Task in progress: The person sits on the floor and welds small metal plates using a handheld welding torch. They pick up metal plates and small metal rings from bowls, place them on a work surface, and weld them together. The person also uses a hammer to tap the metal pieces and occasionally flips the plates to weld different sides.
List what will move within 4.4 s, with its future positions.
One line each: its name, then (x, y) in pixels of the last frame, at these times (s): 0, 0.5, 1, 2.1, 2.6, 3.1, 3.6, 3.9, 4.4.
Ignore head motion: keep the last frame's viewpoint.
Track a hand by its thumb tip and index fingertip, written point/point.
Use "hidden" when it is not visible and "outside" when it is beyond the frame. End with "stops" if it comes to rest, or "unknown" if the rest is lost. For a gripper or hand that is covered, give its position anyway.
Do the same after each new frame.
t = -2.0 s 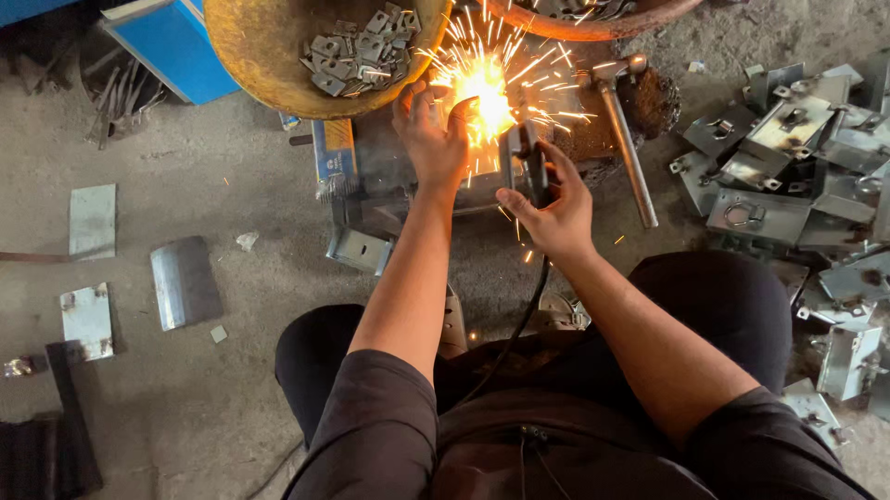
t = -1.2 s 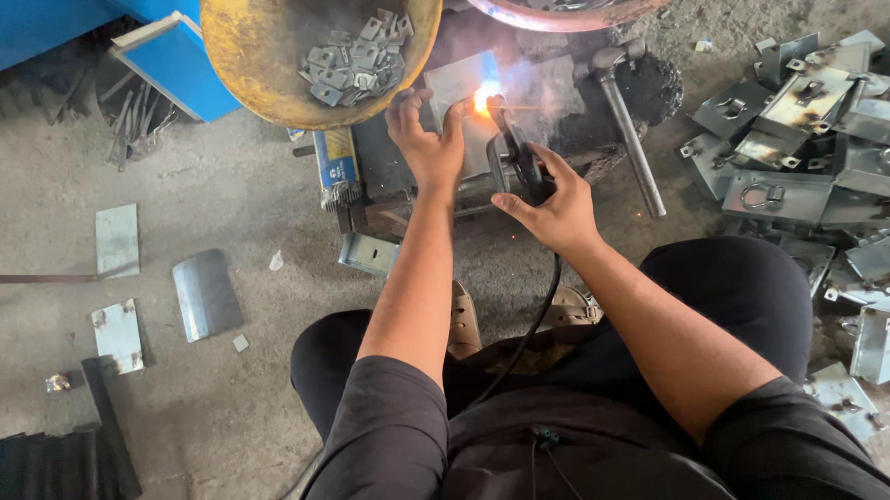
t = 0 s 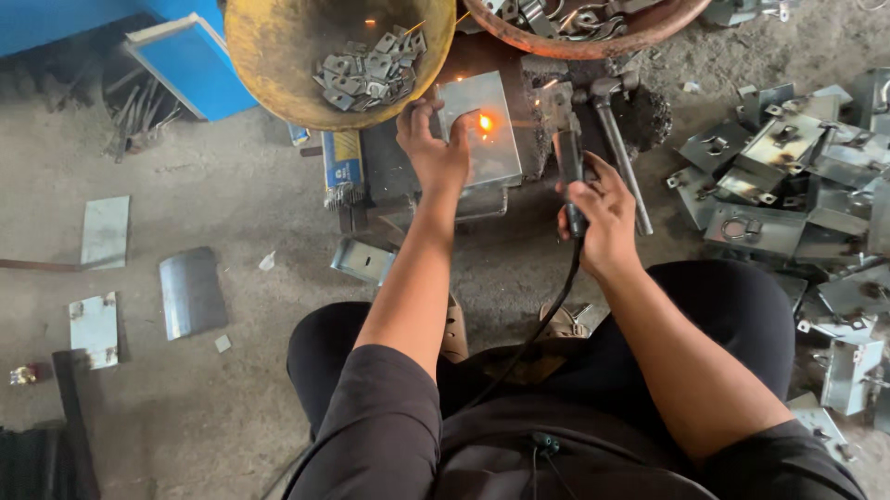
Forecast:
black welding electrode holder: (567, 156) (642, 212) (668, 233) (637, 225) (639, 228) (653, 216) (657, 213) (659, 214) (671, 213)
small metal tab with hole: hidden hidden hidden (358, 60) (400, 162) (410, 205) (440, 217) hidden hidden
left hand: (462, 120)/(436, 105) (372, 111)/(360, 104) (339, 74)/(330, 66) (359, 61)/(365, 66) (398, 160)/(401, 161) (408, 201)/(413, 181) (426, 189)/(436, 192) (448, 177)/(428, 168) (510, 174)/(409, 156)
right hand: (573, 187)/(581, 155) (681, 214)/(638, 218) (703, 237)/(660, 233) (664, 231)/(638, 219) (667, 233)/(646, 205) (684, 216)/(653, 213) (691, 215)/(655, 215) (691, 214)/(655, 213) (702, 214)/(666, 212)

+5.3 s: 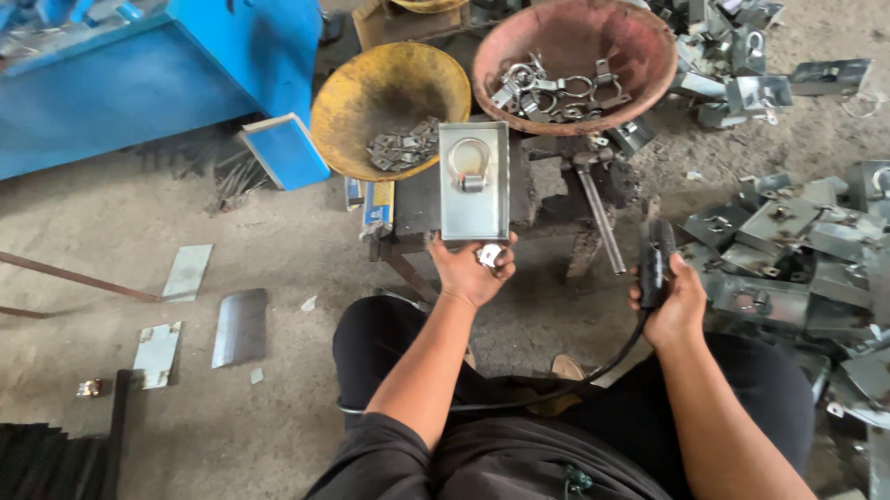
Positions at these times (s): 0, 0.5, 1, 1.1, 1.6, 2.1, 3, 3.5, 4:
black welding electrode holder: (654, 260) (650, 263) (641, 270) (632, 270) (566, 241) (523, 232) stops
rectangular metal box with ring: (474, 181) (481, 164) (493, 194) stops
small metal tab with hole: (489, 254) hidden hidden hidden hidden (464, 335) (482, 331) (472, 325) (460, 310)
left hand: (434, 227)/(501, 224) (448, 204)/(470, 199) (459, 236)/(454, 185) (456, 234)/(452, 185) (458, 289)/(467, 290) (473, 316)/(472, 325) (479, 326)/(476, 330) (473, 321)/(478, 318) (452, 297)/(456, 294)
right hand: (680, 256)/(652, 259) (673, 260)/(651, 262) (659, 265)/(639, 263) (650, 264)/(634, 256) (559, 263)/(579, 240) (509, 254)/(531, 231) (503, 256)/(526, 229) (503, 252)/(525, 224) (510, 256)/(528, 231)

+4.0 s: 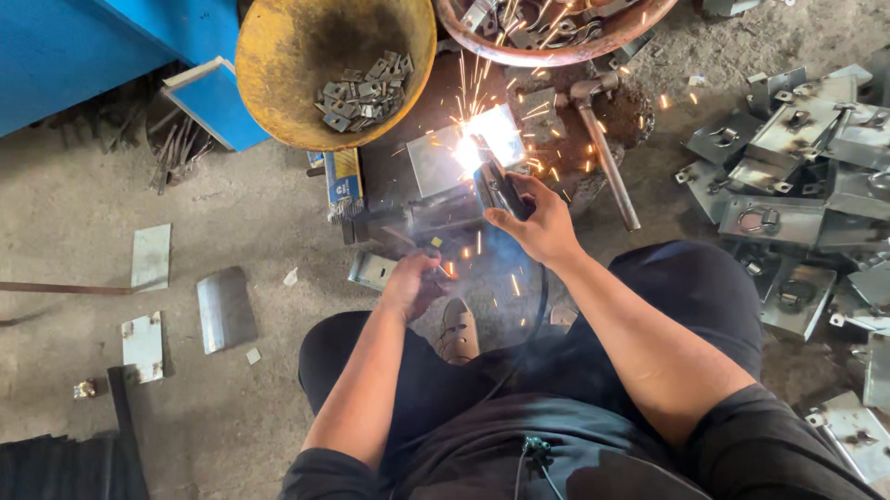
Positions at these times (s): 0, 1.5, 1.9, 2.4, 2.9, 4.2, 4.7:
black welding electrode holder: (496, 185) (658, 265) (659, 260) (632, 240) (615, 227) (667, 241) (651, 251)
long welding electrode rod: hidden hidden hidden (348, 210) (294, 302) (574, 234) (587, 253)
left hand: (433, 261)/(437, 257) (349, 205)/(341, 208) (358, 221)/(345, 219) (362, 234)/(345, 235) (376, 364)/(359, 358) (550, 258)/(542, 258) (567, 272)/(554, 273)
right hand: (489, 216)/(508, 180) (638, 282)/(678, 239) (641, 283)/(674, 238) (612, 264)/(643, 220) (593, 252)/(618, 210) (650, 263)/(673, 232) (635, 277)/(653, 247)

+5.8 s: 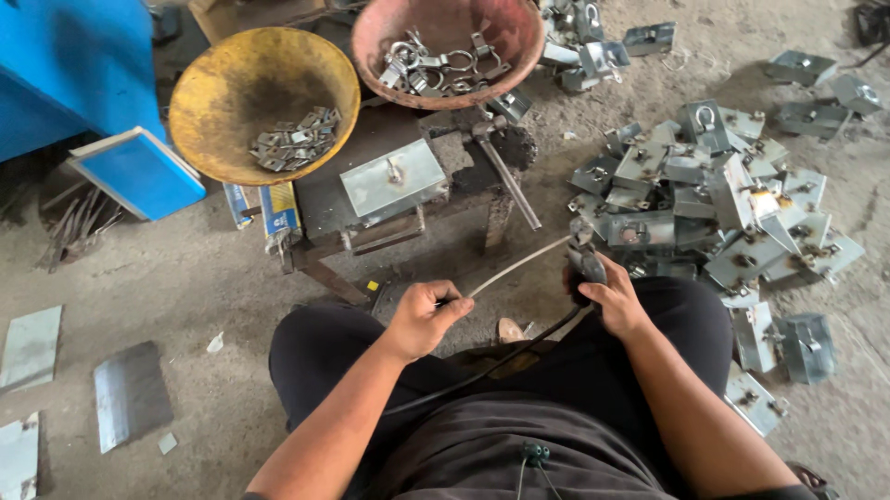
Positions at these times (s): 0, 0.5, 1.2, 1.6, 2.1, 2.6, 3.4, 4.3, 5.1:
black welding electrode holder: (585, 260) (633, 244) (652, 250) (653, 237) (664, 229) (658, 234) (411, 309) (378, 267) (379, 315)
long welding electrode rod: (515, 265) (557, 224) (604, 178) (598, 162) (600, 163) (603, 163) (343, 223) hidden (327, 245)
left hand: (469, 304)/(462, 314) (400, 242)/(395, 245) (414, 256)/(418, 253) (425, 253)/(420, 252) (440, 251)/(442, 251) (434, 247)/(428, 239) (425, 265)/(425, 268) (432, 275)/(432, 275) (446, 294)/(446, 290)
right hand: (582, 288)/(570, 267) (631, 249)/(636, 233) (670, 217)/(655, 224) (668, 209)/(660, 216) (667, 210)/(661, 218) (667, 211)/(655, 225) (416, 334)/(413, 288) (372, 314)/(382, 246) (400, 336)/(368, 293)

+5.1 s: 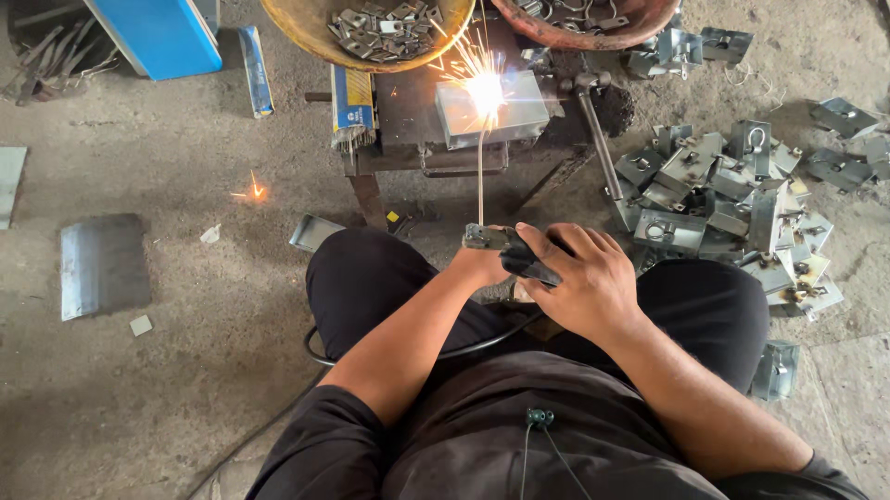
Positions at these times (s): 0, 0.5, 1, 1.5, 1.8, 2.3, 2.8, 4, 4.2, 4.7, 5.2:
black welding electrode holder: (515, 254) (543, 230) (517, 259) (563, 228) (512, 248) (515, 248) (510, 247) (510, 246) (513, 248) (688, 190) (665, 220)
small metal tab with hole: hidden hidden hidden hidden hidden hidden hidden hidden hidden (500, 202) (433, 156)
long welding electrode rod: (481, 167) (508, 140) (484, 167) (530, 147) (484, 162) (483, 160) (481, 158) (484, 163) (484, 164) (621, 104) (590, 153)
left hand: (516, 256)/(513, 253) (524, 257)/(515, 241) (521, 271)/(519, 264) (523, 268)/(517, 255) (523, 271)/(523, 254) (523, 276)/(520, 269) (524, 281)/(521, 276) (525, 291)/(524, 285) (522, 289)/(523, 284) (489, 212)/(487, 211) (431, 164)/(426, 175)
right hand: (523, 281)/(519, 228) (530, 260)/(566, 203) (525, 284)/(532, 231) (541, 257)/(576, 213) (518, 278)/(522, 224) (514, 281)/(521, 224) (515, 278)/(519, 220) (517, 277)/(522, 221) (516, 280)/(524, 221) (642, 221)/(702, 172) (622, 253)/(690, 204)

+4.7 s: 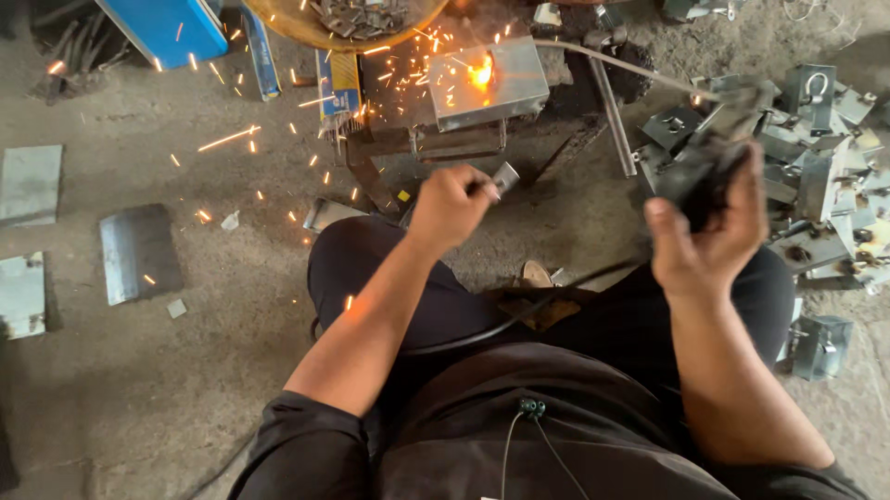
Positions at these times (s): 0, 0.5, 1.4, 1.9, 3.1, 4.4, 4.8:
black welding electrode holder: (706, 164) (681, 197) (641, 203) (639, 201) (642, 199) (561, 237) (432, 282)
small metal tab with hole: (503, 178) (433, 130) (439, 126) hidden (439, 131) (443, 120) (445, 112)
long welding electrode rod: (626, 64) (595, 123) (531, 124) (543, 129) (550, 128) (506, 136) (386, 179)
left hand: (491, 190)/(490, 188) (432, 138)/(428, 151) (436, 134)/(434, 145) (436, 135)/(437, 146) (431, 137)/(435, 142) (434, 130)/(438, 141) (491, 160)/(486, 176)
right hand: (650, 202)/(726, 140) (630, 236)/(712, 177) (589, 238)/(669, 173) (591, 238)/(669, 173) (595, 234)/(672, 169) (535, 271)/(566, 210) (435, 316)/(439, 247)

